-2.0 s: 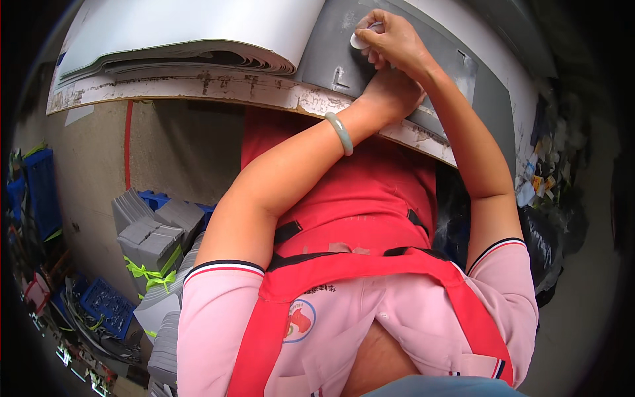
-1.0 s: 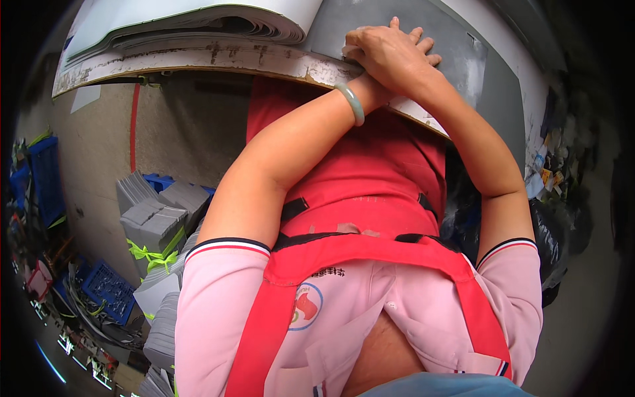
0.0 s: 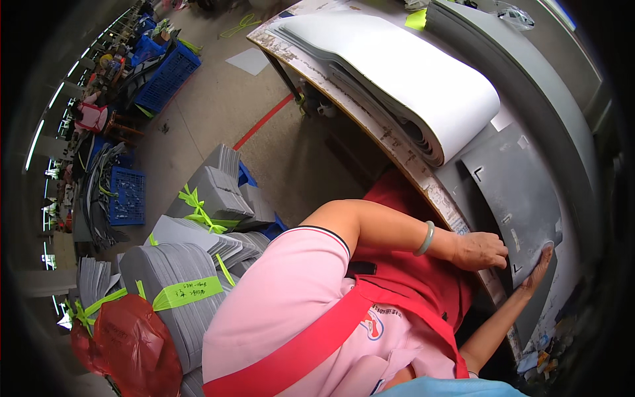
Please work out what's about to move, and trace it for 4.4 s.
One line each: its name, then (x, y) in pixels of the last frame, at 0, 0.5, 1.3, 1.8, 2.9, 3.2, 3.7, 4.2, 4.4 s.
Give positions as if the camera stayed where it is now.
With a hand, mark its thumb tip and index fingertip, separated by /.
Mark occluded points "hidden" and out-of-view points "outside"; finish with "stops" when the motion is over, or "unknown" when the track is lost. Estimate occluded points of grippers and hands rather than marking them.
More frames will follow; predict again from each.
small white round chalk: (548, 246) (543, 247) (539, 244) (559, 269) (550, 249) (542, 246) (542, 243) (536, 240) (534, 240)
dark gray template with cutout slots: (518, 197) (522, 204) (523, 215) (557, 238) (515, 205) (506, 208) (501, 205) (501, 209) (502, 214)
large gray sheet with white backing: (476, 203) (482, 202) (496, 243) (484, 212) (389, 75) (443, 106) stops
left hand: (492, 267)/(497, 266) (479, 237)/(480, 235) (470, 224)/(484, 231) (518, 285)/(526, 284) (320, 37)/(300, 27) (474, 150)/(477, 147) (469, 197)/(472, 194) (452, 194)/(460, 184) (452, 197)/(457, 189)
right hand: (548, 248)/(545, 240) (543, 247)/(541, 240) (540, 245)/(540, 238) (558, 277)/(558, 262) (550, 255)/(548, 245) (543, 246)/(540, 243) (544, 242)/(542, 244) (535, 236)/(533, 239) (534, 239)/(532, 242)

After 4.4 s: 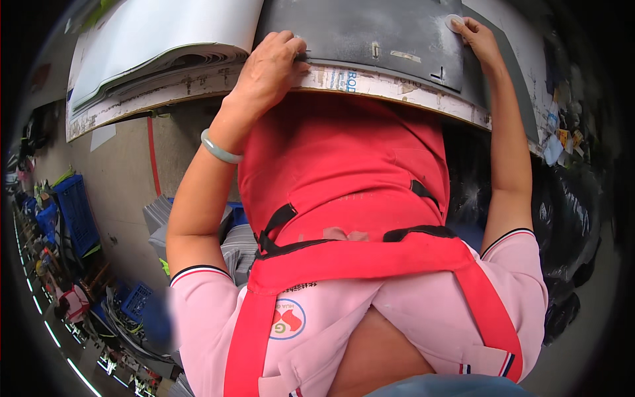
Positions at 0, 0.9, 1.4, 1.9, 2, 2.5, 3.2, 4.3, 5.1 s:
small white round chalk: (453, 23) (457, 26) (458, 28) (468, 23) (476, 21) (464, 16) (465, 16) hidden hidden
dark gray template with cutout slots: (372, 25) (384, 34) (384, 35) (359, 28) (362, 29) (342, 35) stops
left hand: (304, 61)/(301, 49) (298, 61)/(296, 54) (299, 61)/(296, 57) (322, 46)/(323, 46) (324, 45)/(325, 45) (332, 39)/(329, 42) (338, 42)/(331, 47) (342, 42)/(339, 46) (305, 256)/(302, 259)
right hand: (451, 22)/(452, 26) (452, 27)/(453, 32) (448, 24)/(449, 28) (469, 22)/(469, 26) (472, 19)/(473, 23) (459, 13)/(466, 19) (458, 13)/(467, 22) (467, 15)/(479, 24) (473, 19)/(484, 29)

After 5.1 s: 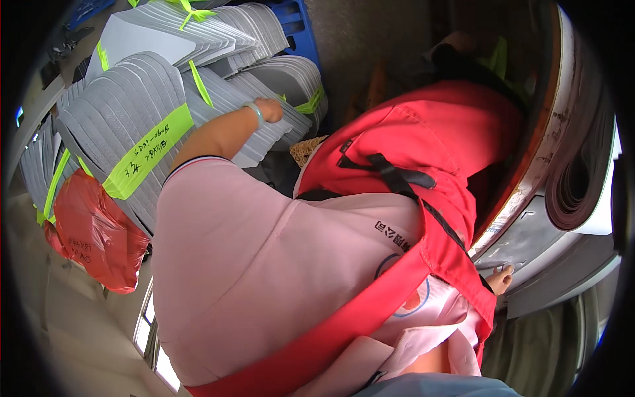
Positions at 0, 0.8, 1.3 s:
left hand: (280, 115)/(272, 109) (311, 115)/(312, 107) (287, 127)/(288, 123)

